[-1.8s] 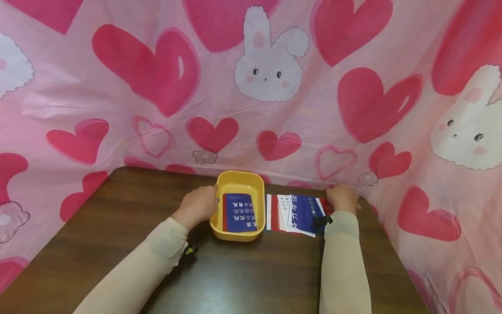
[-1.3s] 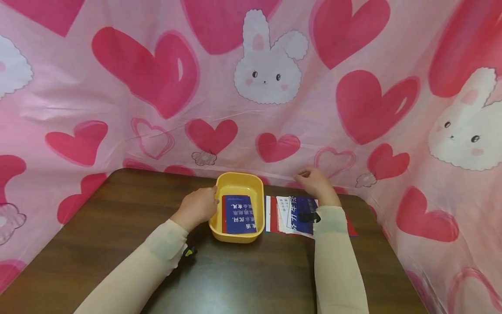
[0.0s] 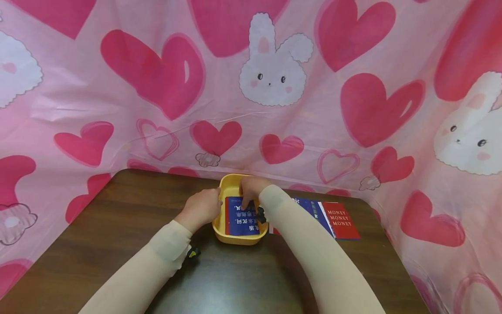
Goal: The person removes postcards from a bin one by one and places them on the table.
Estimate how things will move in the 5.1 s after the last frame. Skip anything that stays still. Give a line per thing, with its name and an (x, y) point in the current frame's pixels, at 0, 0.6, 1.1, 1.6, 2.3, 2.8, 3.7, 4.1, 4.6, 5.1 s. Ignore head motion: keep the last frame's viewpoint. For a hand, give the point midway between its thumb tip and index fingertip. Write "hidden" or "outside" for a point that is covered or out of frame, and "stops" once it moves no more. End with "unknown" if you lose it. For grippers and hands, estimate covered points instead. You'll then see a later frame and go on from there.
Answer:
blue postcard with white Chinese text: (242, 215) (242, 214) (242, 207) (251, 198) (279, 189) (310, 187) (344, 216) (341, 218) (339, 217) (345, 221)
right hand: (241, 204) (242, 206) (241, 192) (255, 180) (283, 171) (311, 166) (347, 202) (345, 204) (340, 200) (325, 174)

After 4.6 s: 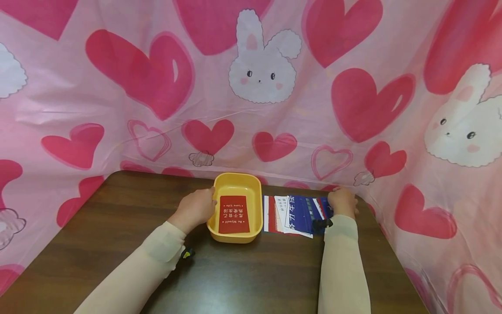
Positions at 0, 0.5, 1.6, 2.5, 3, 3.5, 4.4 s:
red 'Be Myself' postcard: (234, 214) (234, 214) (234, 214) (231, 216) (231, 216) (230, 211) (246, 192)
right hand: (334, 197) (319, 171) (235, 180) (233, 206) (233, 205) (232, 193) (251, 176)

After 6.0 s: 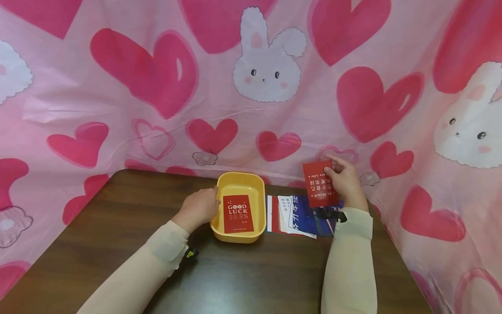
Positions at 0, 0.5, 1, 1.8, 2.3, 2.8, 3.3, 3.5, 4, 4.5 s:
red 'Be Myself' postcard: (321, 183) (341, 200) (340, 211) (339, 211) (341, 214) stops
right hand: (328, 160) (351, 188) (345, 200) (344, 201) (313, 172) (245, 170) (231, 198) (232, 204) (232, 206) (233, 190)

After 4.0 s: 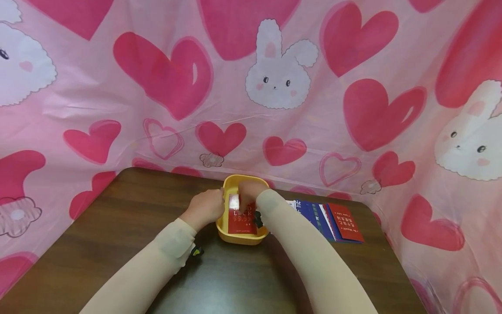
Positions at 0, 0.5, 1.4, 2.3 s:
red 'GOOD LUCK' postcard: (242, 215) (243, 206) (281, 186) hidden
right hand: (237, 208) (239, 193) (285, 168) unknown

